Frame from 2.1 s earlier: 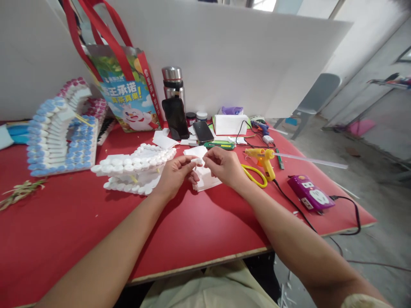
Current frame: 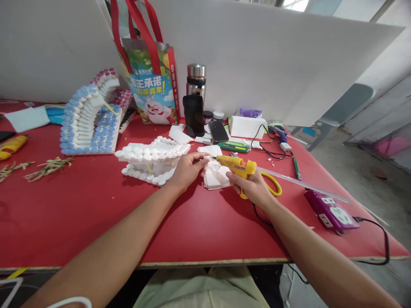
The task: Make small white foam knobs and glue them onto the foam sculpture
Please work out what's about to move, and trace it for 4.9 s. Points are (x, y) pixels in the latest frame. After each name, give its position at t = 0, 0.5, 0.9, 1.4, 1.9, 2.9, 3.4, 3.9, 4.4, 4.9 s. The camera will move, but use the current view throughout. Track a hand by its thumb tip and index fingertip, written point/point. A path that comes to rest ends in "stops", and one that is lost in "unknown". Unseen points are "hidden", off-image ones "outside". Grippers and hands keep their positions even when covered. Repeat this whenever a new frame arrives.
small white foam knob: (209, 158) (209, 158) (209, 158) (209, 159) (209, 158) (211, 157) (215, 164) (215, 164) stops
yellow hot glue gun: (240, 166) (237, 167) (236, 168) (237, 168) (236, 168) (246, 164) (267, 164) (283, 164) stops
left hand: (212, 160)/(212, 157) (213, 160)/(213, 157) (213, 160)/(213, 157) (213, 161)/(213, 158) (213, 159)/(213, 157) (213, 160)/(213, 157) (221, 168)/(216, 163) (220, 166)/(216, 163) (219, 165)/(216, 162) (217, 161)/(217, 161)
right hand: (227, 173)/(234, 185) (225, 174)/(235, 188) (225, 176)/(236, 189) (225, 176)/(238, 189) (226, 176)/(236, 188) (232, 169)/(243, 186) unknown

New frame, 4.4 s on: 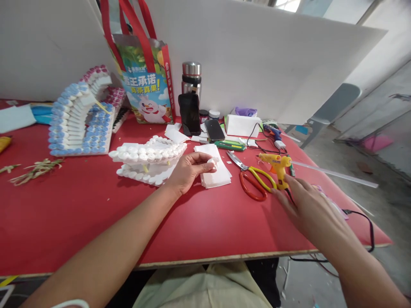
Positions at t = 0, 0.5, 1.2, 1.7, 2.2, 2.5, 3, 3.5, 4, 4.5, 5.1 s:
right hand: (273, 187)/(275, 177) (222, 164)/(209, 157) (221, 169)/(207, 159) (221, 170)/(207, 162) (221, 171)/(207, 163) (221, 171)/(206, 163) (221, 171)/(207, 164) (220, 172)/(207, 162) (221, 172)/(209, 154) (222, 167)/(214, 154) (218, 163)/(220, 165)

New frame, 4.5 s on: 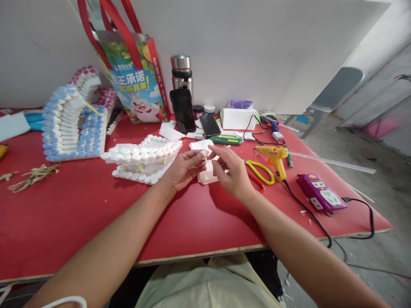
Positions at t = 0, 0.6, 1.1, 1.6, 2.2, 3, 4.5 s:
small white foam knob: (205, 154) (210, 158) stops
yellow hot glue gun: (274, 154) (274, 154) (274, 154) (274, 154) (275, 154) (242, 167) (241, 168)
left hand: (206, 154)/(207, 154) (212, 160)/(214, 154) stops
right hand: (216, 163)/(207, 150) (212, 159)/(215, 161) (214, 162)/(215, 166) (255, 171)/(261, 178) (266, 163)/(270, 164) (235, 176)/(237, 187) (233, 177)/(247, 191)

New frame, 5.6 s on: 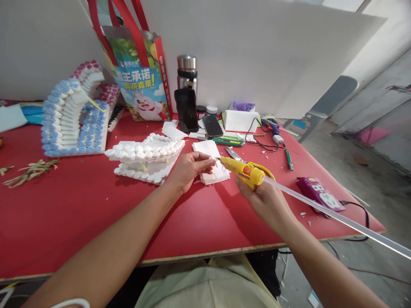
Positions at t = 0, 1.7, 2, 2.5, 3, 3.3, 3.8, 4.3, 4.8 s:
small white foam knob: (213, 159) (213, 160) (218, 162) (216, 162) (219, 167) (220, 170) stops
yellow hot glue gun: (245, 172) (281, 160) stops
left hand: (218, 161)/(212, 161) (217, 162)/(212, 159) (220, 165)/(218, 162) (218, 164)/(215, 162) (222, 169)/(215, 169) (223, 171)/(217, 169) (222, 172)/(220, 170) (223, 171)/(220, 173) (223, 171)/(219, 177)
right hand: (238, 180)/(249, 192) (279, 178)/(287, 170) (246, 170)/(234, 156) (227, 168)/(215, 157) (229, 172)/(215, 165) (228, 174)/(216, 168) (228, 173)/(216, 166) (226, 176)/(214, 166) (227, 176)/(215, 170)

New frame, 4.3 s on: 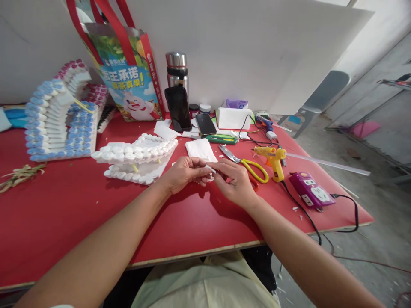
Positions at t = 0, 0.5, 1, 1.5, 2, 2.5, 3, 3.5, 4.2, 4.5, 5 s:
left hand: (214, 170)/(212, 172) (213, 170)/(211, 176) (213, 168)/(210, 174) (213, 167)/(210, 175) (214, 167)/(209, 178) (215, 166)/(209, 178) (213, 172)/(206, 180) (211, 166)/(207, 171) (214, 169)/(210, 163) (217, 170)/(211, 169) (216, 167)/(213, 165)
right hand: (217, 175)/(205, 166) (218, 175)/(205, 170) (211, 170)/(204, 168) (211, 172)/(205, 171) (212, 174)/(209, 177) (212, 174)/(207, 173) (214, 172)/(209, 173) (233, 150)/(215, 163) (221, 159)/(222, 163) (226, 154)/(224, 165) (216, 162)/(218, 167)

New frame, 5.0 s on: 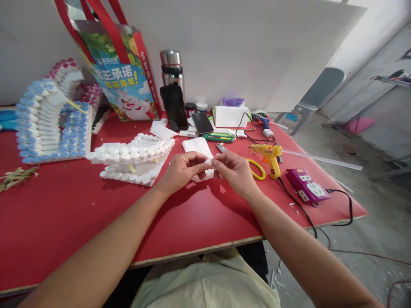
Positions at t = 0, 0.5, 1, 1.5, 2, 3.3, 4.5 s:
small white foam knob: (209, 163) (209, 163) (203, 156) (204, 156) (205, 160) stops
scissors with red and yellow handles: (243, 163) (243, 163) (238, 165) (236, 169) (234, 173) (239, 172) (233, 176)
left hand: (212, 165)/(210, 164) (212, 165)/(211, 163) (205, 158)/(206, 158) (204, 157)/(207, 158) (208, 162)/(207, 160) (211, 167)/(206, 162) (211, 166)/(204, 161)
right hand: (212, 161)/(214, 165) (221, 160)/(221, 166) (244, 176)/(240, 162) unknown

